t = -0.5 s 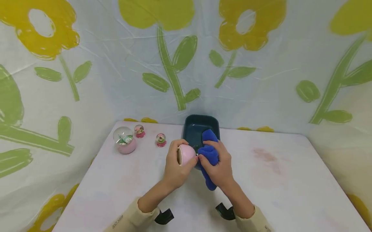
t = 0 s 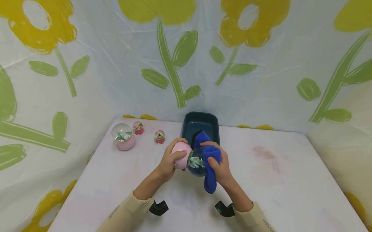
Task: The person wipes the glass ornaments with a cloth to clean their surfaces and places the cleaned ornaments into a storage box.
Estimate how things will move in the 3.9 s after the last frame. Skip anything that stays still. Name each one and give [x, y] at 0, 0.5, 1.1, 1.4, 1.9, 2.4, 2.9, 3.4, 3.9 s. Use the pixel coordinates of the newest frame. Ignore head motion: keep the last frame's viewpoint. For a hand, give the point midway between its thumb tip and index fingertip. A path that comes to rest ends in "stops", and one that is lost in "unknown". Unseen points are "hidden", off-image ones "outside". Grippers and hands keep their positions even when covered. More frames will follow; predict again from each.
large snow globe with pink base: [191, 159] [195, 152] [195, 160] [197, 153] [196, 151] [193, 159] [192, 154] [193, 152] [188, 161]
blue cloth with black trim: [210, 160] [213, 154] [212, 161] [217, 157] [215, 154] [207, 162] [214, 162] [208, 158] [209, 164]
left hand: [193, 148] [195, 145] [199, 150] [196, 143] [198, 147] [200, 153] [193, 146] [196, 148] [191, 151]
right hand: [211, 150] [216, 147] [211, 150] [226, 146] [220, 145] [205, 156] [219, 145] [213, 147] [208, 152]

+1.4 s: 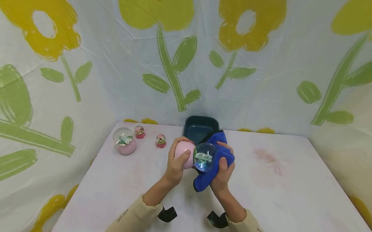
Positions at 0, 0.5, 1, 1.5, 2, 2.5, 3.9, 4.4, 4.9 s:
large snow globe with pink base: [196, 156] [196, 153] [193, 162] [192, 157] [193, 155] [188, 164] [194, 162] [196, 158] [195, 165]
blue cloth with black trim: [217, 160] [215, 157] [207, 165] [213, 165] [208, 160] [208, 166] [212, 167] [210, 163] [210, 169]
left hand: [196, 146] [198, 150] [200, 156] [193, 148] [196, 151] [191, 154] [197, 150] [199, 149] [201, 157]
right hand: [226, 149] [220, 147] [205, 159] [219, 148] [213, 150] [208, 154] [217, 151] [213, 152] [208, 157]

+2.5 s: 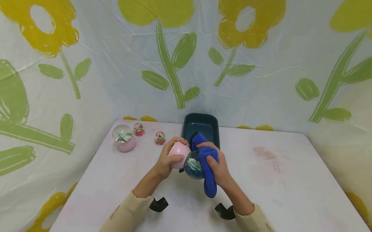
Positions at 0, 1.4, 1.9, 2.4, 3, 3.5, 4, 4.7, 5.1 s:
large snow globe with pink base: [188, 160] [193, 158] [196, 155] [194, 162] [197, 154] [200, 160] [201, 158] [202, 160] [199, 162]
blue cloth with black trim: [208, 162] [211, 164] [210, 159] [210, 165] [215, 161] [215, 162] [220, 165] [217, 162] [219, 168]
left hand: [191, 150] [197, 147] [198, 146] [200, 153] [197, 146] [208, 156] [201, 148] [207, 158] [202, 150]
right hand: [208, 150] [216, 148] [212, 149] [207, 154] [223, 147] [212, 155] [227, 145] [217, 154] [224, 150]

